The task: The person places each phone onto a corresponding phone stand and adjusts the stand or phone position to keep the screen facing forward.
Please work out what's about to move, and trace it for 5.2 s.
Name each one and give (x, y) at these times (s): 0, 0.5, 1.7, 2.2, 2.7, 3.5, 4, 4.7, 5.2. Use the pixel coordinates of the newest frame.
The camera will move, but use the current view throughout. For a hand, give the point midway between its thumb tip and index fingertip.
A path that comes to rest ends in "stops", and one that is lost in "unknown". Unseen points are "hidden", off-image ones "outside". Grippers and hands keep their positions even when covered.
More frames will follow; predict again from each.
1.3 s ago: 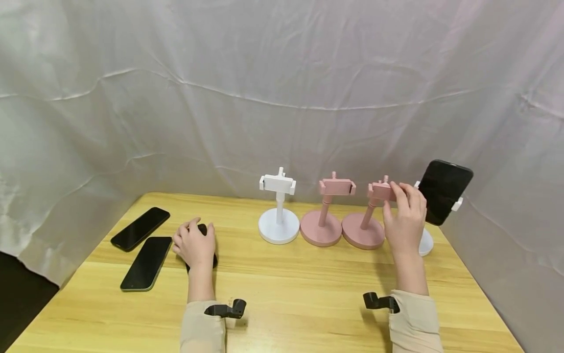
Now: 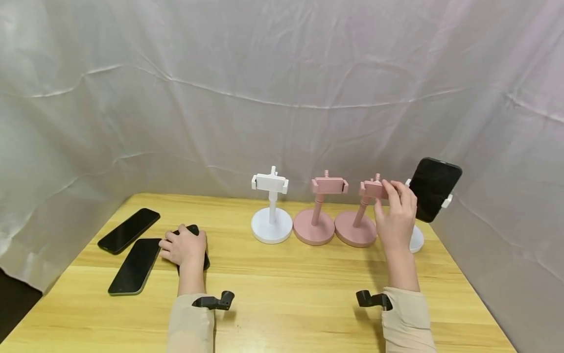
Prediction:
black smartphone: (190, 250) (190, 249) (190, 245) (188, 238) (186, 229) (193, 222) (193, 220) (196, 222) (213, 221)
left hand: (193, 228) (198, 227) (198, 218) (198, 212) (201, 205) (214, 203) (219, 203) (224, 210) (239, 210)

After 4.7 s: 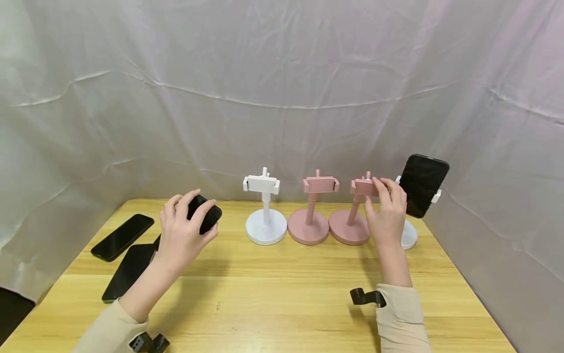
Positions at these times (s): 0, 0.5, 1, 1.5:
black smartphone: (188, 225) (204, 223) (221, 219) (238, 215)
left hand: (216, 213) (231, 212) (250, 210) (267, 211)

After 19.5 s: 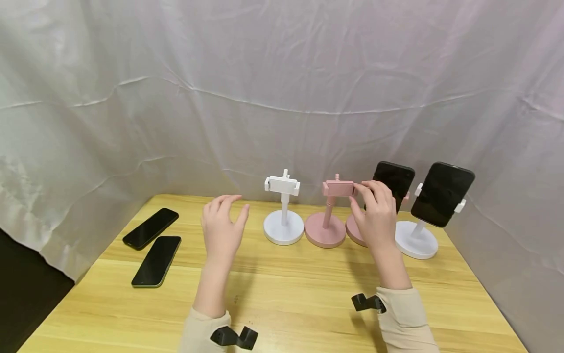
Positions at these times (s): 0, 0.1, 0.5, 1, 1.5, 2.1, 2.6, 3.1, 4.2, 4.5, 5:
left hand: (247, 202) (238, 201) (218, 202) (203, 206) (189, 209) (174, 217) (169, 226) (169, 233) (176, 236) stops

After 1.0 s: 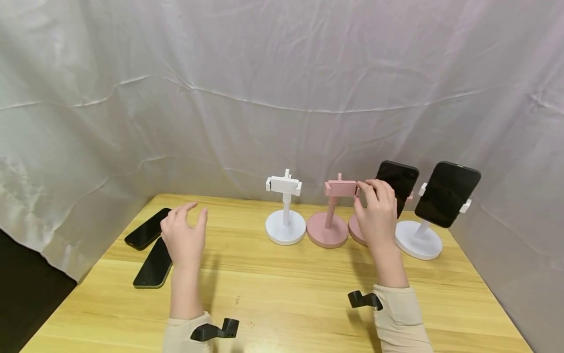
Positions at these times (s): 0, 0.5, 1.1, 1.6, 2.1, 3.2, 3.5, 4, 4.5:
left hand: (204, 207) (190, 209) (175, 217) (170, 226) (170, 233) (178, 236) stops

